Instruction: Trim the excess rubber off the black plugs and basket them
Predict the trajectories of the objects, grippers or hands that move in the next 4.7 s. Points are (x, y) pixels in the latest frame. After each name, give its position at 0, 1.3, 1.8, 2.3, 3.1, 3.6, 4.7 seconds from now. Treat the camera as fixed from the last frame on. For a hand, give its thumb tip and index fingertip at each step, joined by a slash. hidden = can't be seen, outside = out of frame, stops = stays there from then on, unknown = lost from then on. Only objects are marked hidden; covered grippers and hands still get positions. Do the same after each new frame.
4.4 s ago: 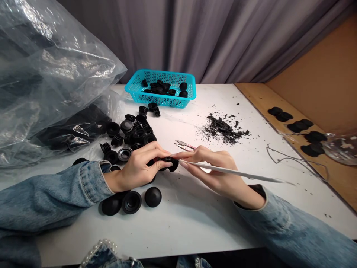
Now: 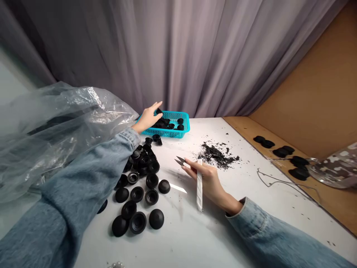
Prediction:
white-wrapped trimming knife: (200, 183) (195, 184) (203, 193) (205, 188) (199, 178) (201, 178) (198, 154)
pink thread snips: (185, 164) (179, 173) hidden hidden hidden hidden (184, 139)
black ribbed rubber plug: hidden (160, 162) (174, 168) (176, 166) (169, 169) (168, 165) (155, 151)
left hand: (161, 115)/(162, 106) (156, 167)/(166, 156) (173, 178)/(183, 162) (178, 178)/(180, 159) (165, 171)/(175, 162) (168, 170)/(174, 159) (161, 154)/(165, 146)
right hand: (185, 166)/(182, 160) (177, 166)/(175, 166) (175, 172)/(177, 175) (179, 168)/(180, 174) (171, 173)/(166, 164) (177, 168)/(173, 161) (179, 145)/(181, 137)

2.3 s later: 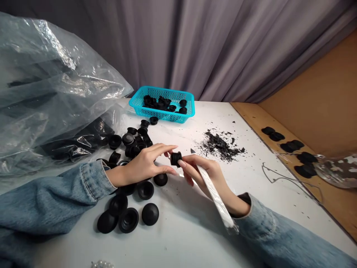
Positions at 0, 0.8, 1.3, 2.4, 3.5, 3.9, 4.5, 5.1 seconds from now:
white-wrapped trimming knife: (211, 188) (205, 176) (207, 176) (211, 148) (187, 144) (184, 145) (183, 146) (180, 144)
pink thread snips: hidden hidden hidden (191, 126) (169, 128) stops
black ribbed rubber plug: (176, 159) (167, 162) (166, 157) (151, 139) (158, 131) stops
left hand: (177, 174)/(181, 150) (162, 165)/(176, 154) (165, 162)/(174, 150) (159, 143)/(164, 132) (163, 131)/(172, 126) stops
right hand: (181, 162)/(180, 169) (170, 168)/(163, 155) (177, 161)/(172, 151) (184, 133)/(187, 122) (170, 132)/(167, 124) (169, 134)/(165, 123) (169, 133)/(164, 125) (173, 136)/(167, 118)

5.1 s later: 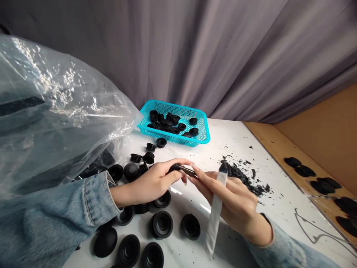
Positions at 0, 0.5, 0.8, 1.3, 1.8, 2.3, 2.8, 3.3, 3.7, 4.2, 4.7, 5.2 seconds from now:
white-wrapped trimming knife: (216, 208) (220, 213) (217, 209) (233, 212) (227, 206) (220, 216) (238, 214) (237, 206) (246, 209) (228, 213) stops
pink thread snips: (192, 174) (192, 174) (194, 172) (197, 174) (196, 166) (198, 187) (208, 178) (206, 169) (203, 173) (192, 180) stops
black ribbed rubber plug: (175, 169) (174, 168) (175, 169) (174, 167) (169, 164) (177, 175) (181, 177) (179, 174) (179, 174) (177, 178) (179, 180) (175, 179)
left hand: (182, 171)/(194, 164) (180, 170)/(190, 161) (185, 171)/(194, 167) (178, 148)/(186, 183) (172, 143)/(174, 179) (181, 154)/(191, 183) (192, 187)/(186, 168) (190, 181)/(193, 169) (190, 181)/(193, 164) (187, 182)/(190, 164) (193, 194)/(201, 172) (187, 185)/(192, 165)
right hand: (197, 180)/(197, 167) (196, 177)/(193, 168) (198, 177)/(196, 164) (200, 178)/(195, 169) (195, 171)/(195, 168) (194, 187)/(187, 185) (192, 176)/(191, 182) (193, 171)/(195, 171) (199, 179)/(200, 174) (198, 188)/(191, 174) (200, 187)/(193, 173) (196, 191)/(190, 177)

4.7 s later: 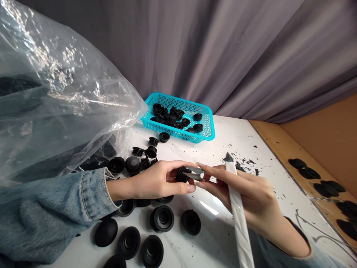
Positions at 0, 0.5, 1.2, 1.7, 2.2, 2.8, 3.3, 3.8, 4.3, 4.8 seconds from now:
white-wrapped trimming knife: (238, 211) (237, 210) (227, 214) (224, 215) (222, 215) (220, 216) (240, 206) (213, 183) (266, 190) (262, 181)
pink thread snips: (198, 175) (198, 178) (195, 179) (194, 178) (194, 177) (194, 177) (212, 160) (190, 174) hidden hidden
black ribbed rubber plug: (182, 175) (178, 174) (176, 173) (176, 173) (176, 173) (176, 172) (179, 168) (186, 170) (197, 174) (196, 178)
left hand: (196, 190)/(205, 168) (190, 180)/(196, 161) (190, 176)/(192, 160) (188, 175)/(192, 161) (189, 176)/(195, 173) (190, 177)/(196, 181) (194, 178)/(196, 164) (193, 181)/(196, 158) (195, 186)/(195, 167) (194, 183)/(194, 173)
right hand: (204, 183)/(198, 169) (200, 187)/(195, 172) (200, 188)/(193, 171) (201, 187)/(195, 170) (201, 187)/(195, 171) (205, 186)/(199, 172) (209, 168)/(207, 161) (196, 166)/(204, 176) (206, 171)/(211, 189) (204, 173)/(210, 189)

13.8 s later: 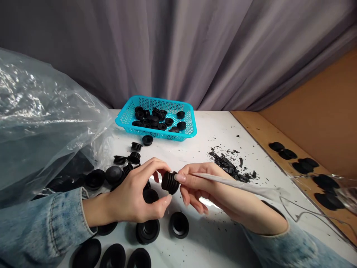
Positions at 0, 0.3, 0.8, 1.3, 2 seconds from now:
white-wrapped trimming knife: (230, 183) (228, 193) (215, 178) (247, 166) (239, 182)
black ribbed rubber plug: (170, 182) (171, 189) (167, 188) (166, 187) (166, 190)
left hand: (163, 190)/(171, 176) (166, 192)/(172, 183) (164, 189)/(170, 190) (164, 186)/(166, 190) (165, 188)/(169, 191)
right hand: (177, 176)/(183, 194) (172, 177)/(182, 196) (172, 180)/(182, 196) (187, 163)/(180, 170) (180, 186)/(191, 198)

